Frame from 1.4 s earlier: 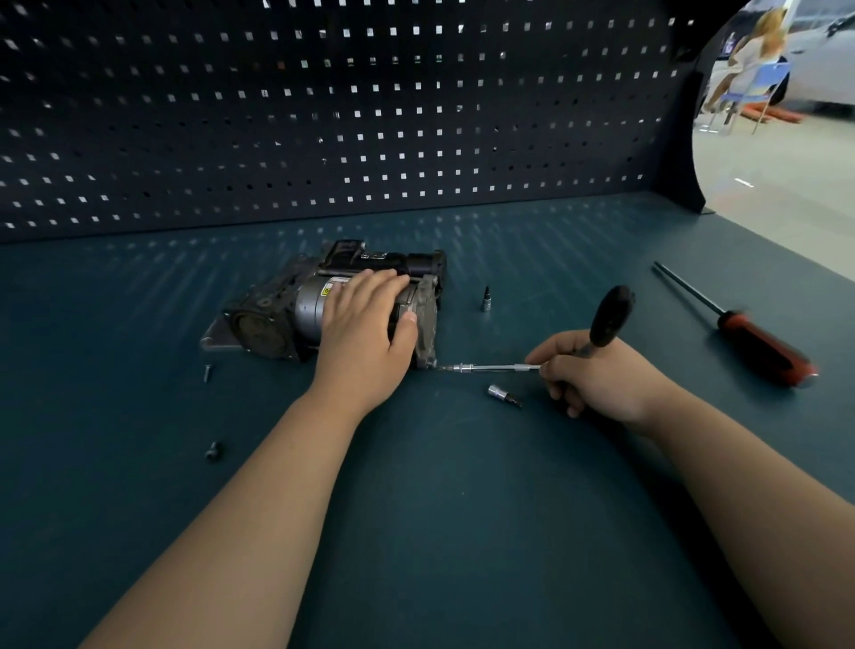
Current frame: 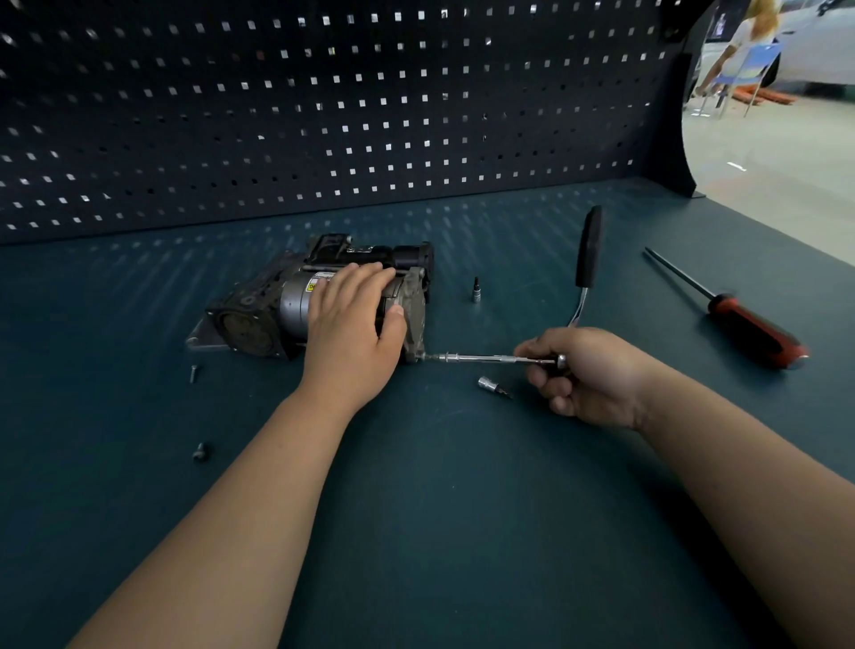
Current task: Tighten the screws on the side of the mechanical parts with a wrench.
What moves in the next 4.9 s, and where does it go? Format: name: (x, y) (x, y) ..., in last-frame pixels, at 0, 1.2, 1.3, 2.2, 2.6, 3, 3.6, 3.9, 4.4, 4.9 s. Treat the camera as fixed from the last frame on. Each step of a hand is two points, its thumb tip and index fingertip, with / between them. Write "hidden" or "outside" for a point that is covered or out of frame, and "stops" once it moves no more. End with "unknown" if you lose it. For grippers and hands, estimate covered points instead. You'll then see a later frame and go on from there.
ratchet wrench with black handle and extension bar: (572, 325) (561, 323) (561, 333) (566, 339) (568, 341) (567, 338) (568, 348) (565, 375) (567, 343) (565, 355)
left hand: (390, 300)/(387, 265) (474, 360)/(465, 353) (474, 359)/(465, 355) (481, 358)/(465, 355) (478, 355)/(462, 354) (481, 359)/(461, 358) (484, 366)/(464, 359) (486, 361)/(464, 360) (488, 364)/(468, 358) (484, 372)/(468, 361)
right hand: (523, 346)/(518, 359) (545, 333)/(551, 359) (545, 328)/(553, 367) (545, 344)/(550, 371) (542, 363)/(545, 358) (547, 358)/(542, 356) (552, 346)/(555, 394) (543, 387)/(544, 375) (548, 346)/(552, 388) (535, 377)/(547, 384)

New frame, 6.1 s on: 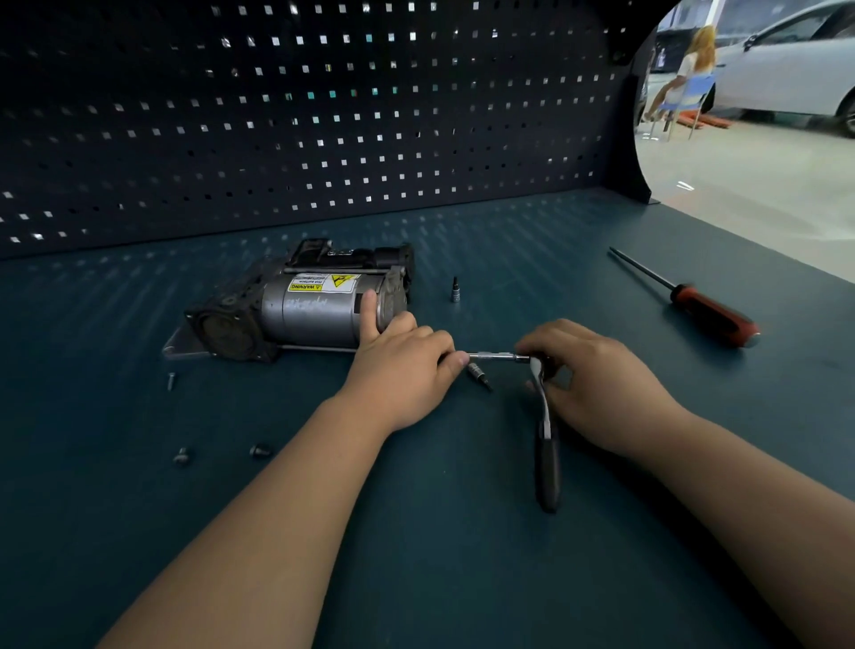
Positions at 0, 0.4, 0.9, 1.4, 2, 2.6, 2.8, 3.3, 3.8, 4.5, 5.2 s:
ratchet wrench with black handle and extension bar: (540, 388) (543, 336) (545, 348) (541, 359) (516, 306) (449, 312) (446, 311) (464, 287) (472, 307) (463, 296) (469, 301)
gray metal compressor motor with yellow label: (298, 305) (298, 305) (298, 305) (299, 305) (298, 301) (251, 286) (254, 289) (230, 308) (229, 319) stops
left hand: (466, 347)/(444, 354) (466, 360)/(448, 355) (467, 359)/(444, 356) (468, 349)/(448, 348) (451, 340)/(429, 344) (373, 309)/(364, 297) (262, 253)/(249, 236) (319, 275)/(257, 267) (353, 319)/(339, 286) (371, 337)/(362, 340) (381, 336)/(369, 341)
right hand: (533, 379)/(515, 356) (524, 342)/(536, 378) (517, 366)/(531, 358) (522, 379)/(530, 361) (505, 315)/(512, 341) (437, 325)/(435, 333) (438, 320)/(436, 332) (456, 287)/(454, 314) (458, 319)/(447, 308) (458, 302)/(455, 317) (460, 315)/(467, 327)

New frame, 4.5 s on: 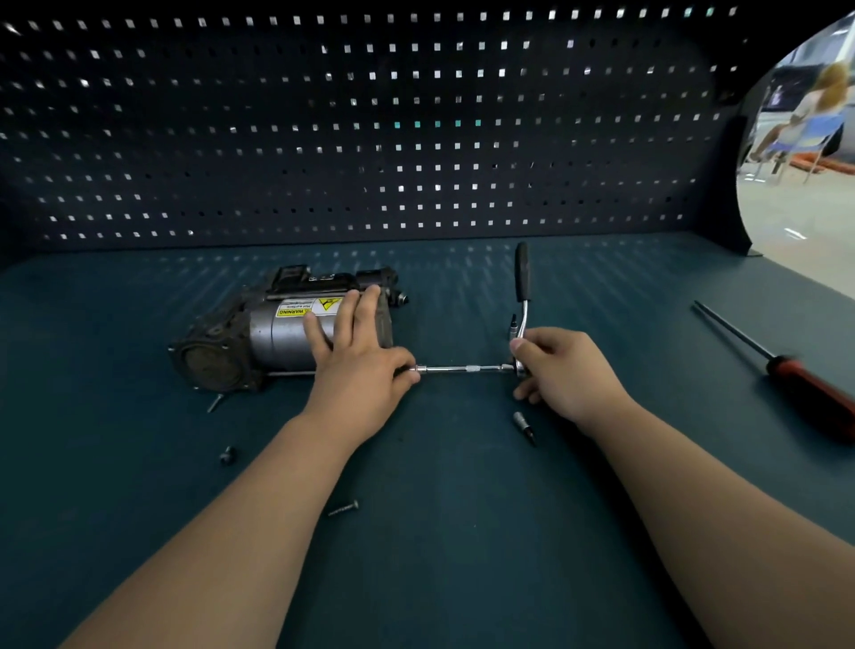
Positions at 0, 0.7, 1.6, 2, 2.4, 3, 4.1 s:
ratchet wrench with black handle and extension bar: (520, 336) (525, 343) (520, 337) (521, 340) (523, 353) (525, 346) (524, 355)
left hand: (419, 365)/(411, 366) (429, 366)/(417, 368) (429, 359)/(412, 372) (431, 365)/(414, 369) (430, 358)/(413, 369) (428, 359)/(410, 371) (384, 372)/(341, 285)
right hand: (514, 342)/(508, 357) (514, 356)/(520, 370) (507, 354)/(513, 356) (506, 345)/(512, 373) (510, 370)/(501, 350) (507, 358)/(505, 369) (508, 369)/(500, 344)

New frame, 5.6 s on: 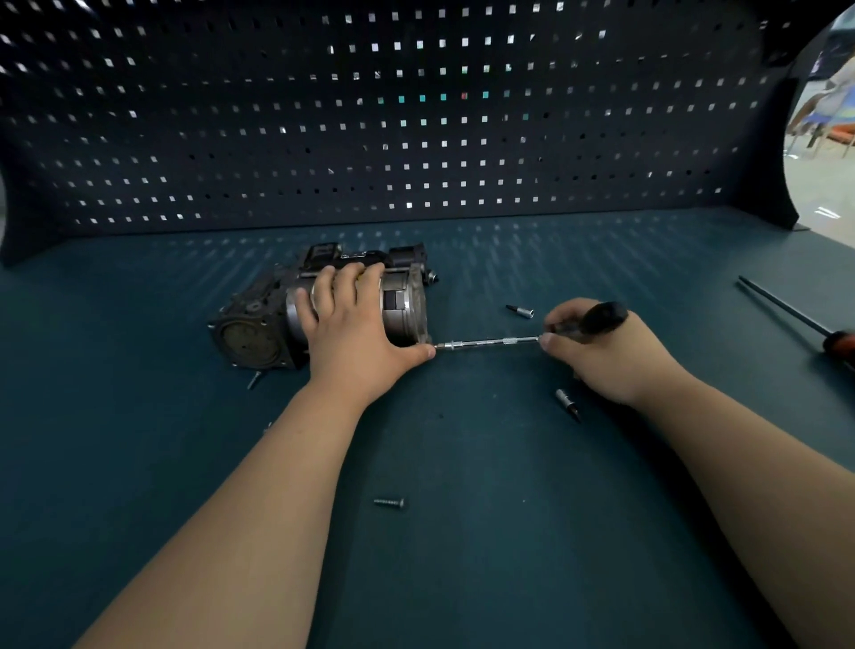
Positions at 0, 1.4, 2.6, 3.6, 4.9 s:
ratchet wrench with black handle and extension bar: (561, 329) (569, 313) (568, 313) (568, 370) (574, 372)
right hand: (539, 334)/(546, 335) (550, 318)/(541, 340) (534, 324)/(541, 339) (534, 339)/(537, 329) (539, 349)/(530, 324)

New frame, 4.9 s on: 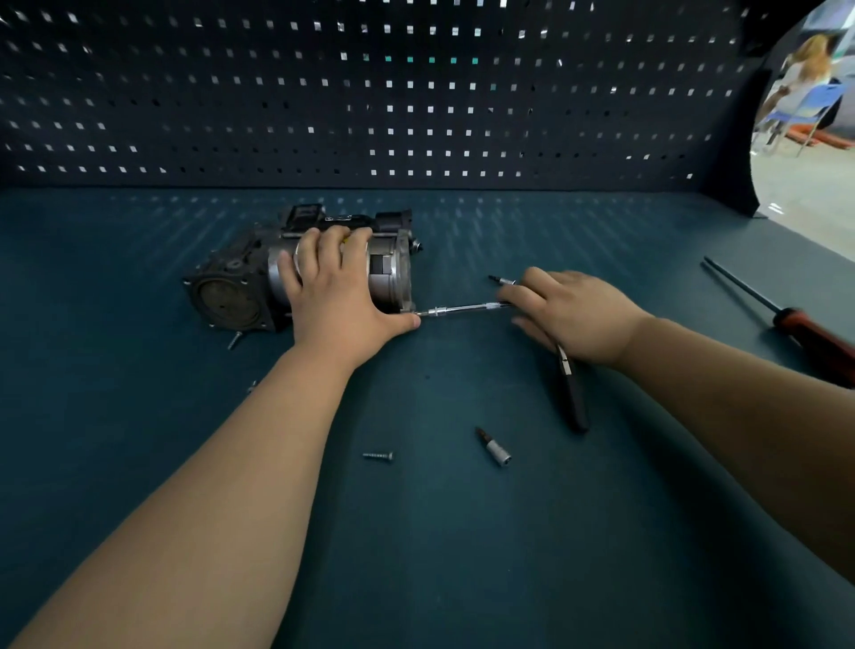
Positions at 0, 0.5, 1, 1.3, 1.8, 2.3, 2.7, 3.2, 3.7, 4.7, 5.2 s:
ratchet wrench with black handle and extension bar: (553, 340) (547, 326) (549, 292) (550, 349) (543, 334) (536, 335) (549, 351) (584, 314) (581, 264) (544, 330) (552, 329)
left hand: (419, 314)/(362, 227) (419, 309)/(363, 220) (418, 313)/(362, 223) (417, 317)/(365, 228) (415, 314)/(362, 224) (413, 326)/(363, 238) (411, 311)/(366, 249) (412, 310)/(365, 249) (417, 272)/(370, 258) (411, 276)/(371, 253) (410, 276)/(370, 251)
right hand: (522, 317)/(513, 293) (511, 308)/(515, 325) (503, 301)/(509, 334) (517, 323)/(512, 313) (500, 332)/(505, 331) (494, 343)/(507, 351) (528, 348)/(523, 350) (542, 323)/(543, 337) (528, 286)/(527, 295) (520, 305)/(519, 301) (526, 298)/(522, 293)

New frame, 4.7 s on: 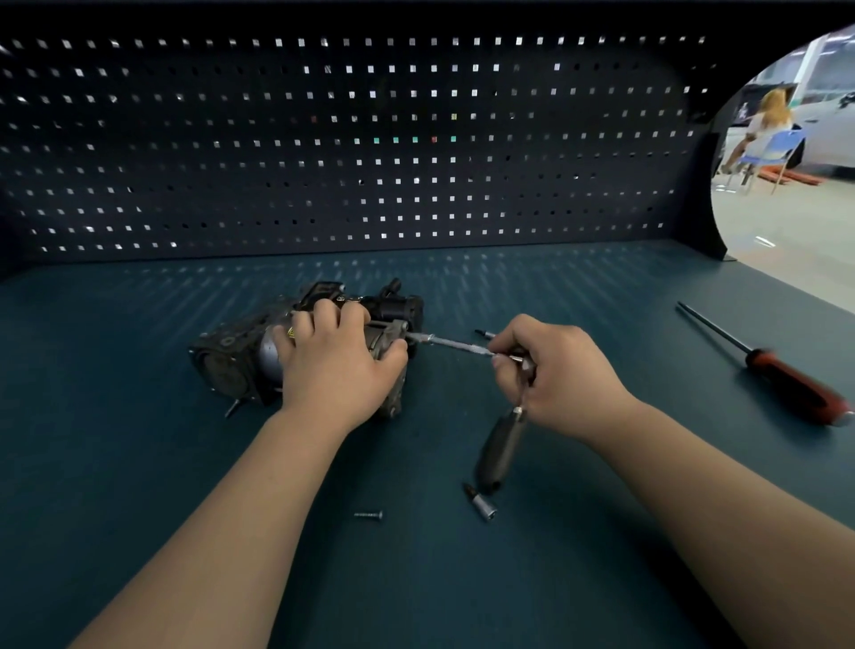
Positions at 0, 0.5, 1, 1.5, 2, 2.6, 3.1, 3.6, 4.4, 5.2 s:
ratchet wrench with black handle and extension bar: (521, 384) (530, 382) (531, 385) (524, 387) (530, 384) (539, 378) (525, 334) (525, 335) (537, 346) (532, 333)
left hand: (398, 338)/(362, 318) (398, 338)/(361, 316) (398, 338)/(360, 315) (398, 340)/(362, 318) (399, 338)/(362, 316) (398, 339)/(363, 318) (396, 337)/(379, 303) (396, 335)/(381, 309) (407, 347)/(422, 306) (404, 344)/(395, 292)
right hand: (498, 361)/(496, 358) (504, 354)/(500, 350) (508, 353)/(506, 347) (505, 357)/(501, 349) (510, 350)/(507, 346) (510, 349)/(501, 334) (490, 332)/(491, 348) (487, 334)/(490, 347) (493, 333)/(507, 341) (502, 297)/(531, 350)

